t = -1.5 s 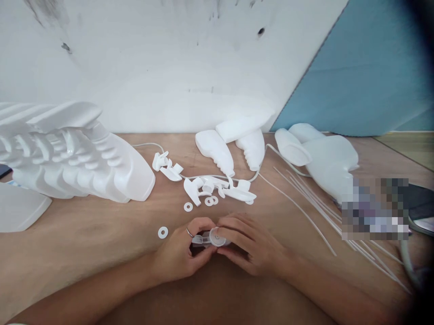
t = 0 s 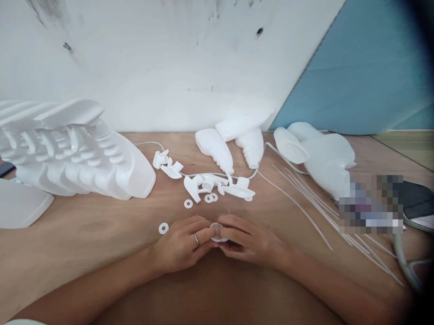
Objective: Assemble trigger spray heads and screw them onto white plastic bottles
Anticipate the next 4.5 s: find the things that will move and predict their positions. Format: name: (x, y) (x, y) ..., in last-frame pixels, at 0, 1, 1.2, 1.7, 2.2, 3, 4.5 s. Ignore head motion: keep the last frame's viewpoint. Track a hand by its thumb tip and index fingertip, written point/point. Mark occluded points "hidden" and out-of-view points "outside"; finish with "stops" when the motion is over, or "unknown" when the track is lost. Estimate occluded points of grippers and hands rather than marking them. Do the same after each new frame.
thin white dip tube: (300, 207) (300, 207) (300, 207) (290, 210) (281, 213) (265, 201) (263, 195)
left hand: (214, 243)/(222, 234) (214, 242)/(218, 237) (213, 242)/(217, 237) (213, 242)/(217, 236) (214, 242)/(218, 224) (215, 242)/(222, 226) (217, 242)/(221, 226)
right hand: (224, 239)/(217, 235) (231, 230)/(223, 218) (235, 215)/(230, 214) (264, 180)/(264, 180) (258, 177)/(252, 176) (232, 217)/(229, 224) (226, 220)/(224, 229)

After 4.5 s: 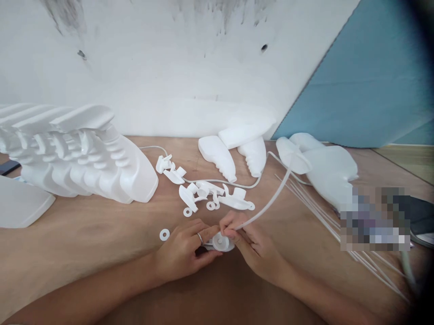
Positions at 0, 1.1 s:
thin white dip tube: (269, 205) (260, 190)
left hand: (219, 252)/(224, 234) (217, 248)/(215, 225)
right hand: (230, 229)/(228, 239) (229, 216)/(236, 230)

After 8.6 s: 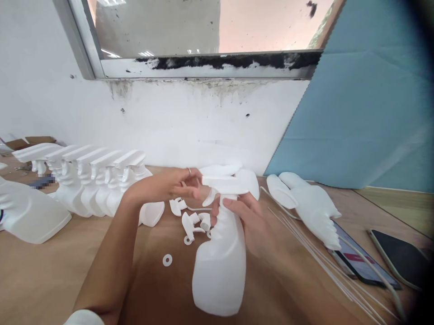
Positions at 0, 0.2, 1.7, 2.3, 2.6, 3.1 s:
white trigger spray head: (224, 186) (219, 188) (239, 186) (236, 188) stops
white plastic bottle: (220, 264) (218, 271) (225, 225) stops
left hand: (206, 194)/(204, 191) (207, 170)/(207, 165) (234, 184)/(241, 179) (233, 187)/(239, 182) stops
right hand: (220, 196)/(218, 194) (217, 197)/(216, 195) (224, 198)/(235, 189) (230, 200)/(231, 185) (237, 200)/(231, 190) (232, 198)/(227, 188)

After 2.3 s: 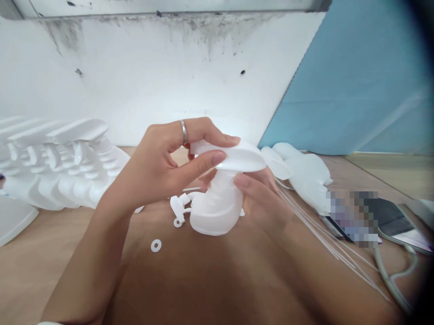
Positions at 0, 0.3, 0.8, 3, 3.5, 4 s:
white ring washer: (156, 246) (156, 246) (156, 246) (156, 246) (156, 246) (166, 251)
left hand: (227, 155)/(235, 147) (226, 155)/(235, 149) (226, 153)/(234, 146) (115, 256)/(116, 239) (156, 222)/(165, 216) (181, 201)/(187, 190)
right hand: (223, 175)/(224, 155) (232, 173)/(223, 161) (225, 172)/(218, 159) (219, 243)/(211, 245) (210, 248)/(199, 248) (168, 286)/(165, 270)

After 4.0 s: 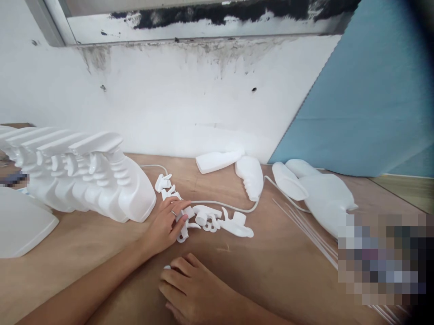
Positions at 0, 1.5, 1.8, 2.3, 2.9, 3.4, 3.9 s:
white trigger spray head: (184, 221) (211, 263) stops
left hand: (186, 215)/(192, 203) (207, 280)/(213, 265) (212, 283)/(213, 259) (211, 280)/(215, 270) (213, 280)/(211, 275) (213, 280)/(211, 272) (214, 276)/(212, 271)
right hand: (165, 309)/(164, 289) (232, 263)/(218, 256) (230, 273)/(208, 263) (232, 274)/(212, 265) (225, 274)/(209, 267) stops

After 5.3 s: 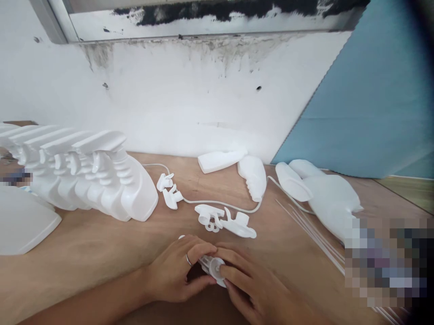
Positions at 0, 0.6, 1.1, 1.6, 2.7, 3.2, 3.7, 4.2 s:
thin white dip tube: (311, 235) (311, 235) hidden hidden (293, 231) (311, 232) (315, 233) (294, 268)
left hand: (213, 282)/(216, 253) (215, 286)/(216, 273) (213, 282)/(213, 271) (213, 282)/(215, 269) (213, 277)/(219, 258) (214, 278)/(223, 256) (214, 281)/(227, 256) (215, 280)/(228, 251)
right hand: (232, 282)/(213, 275) (235, 274)/(225, 268) (267, 215)/(269, 214) unknown

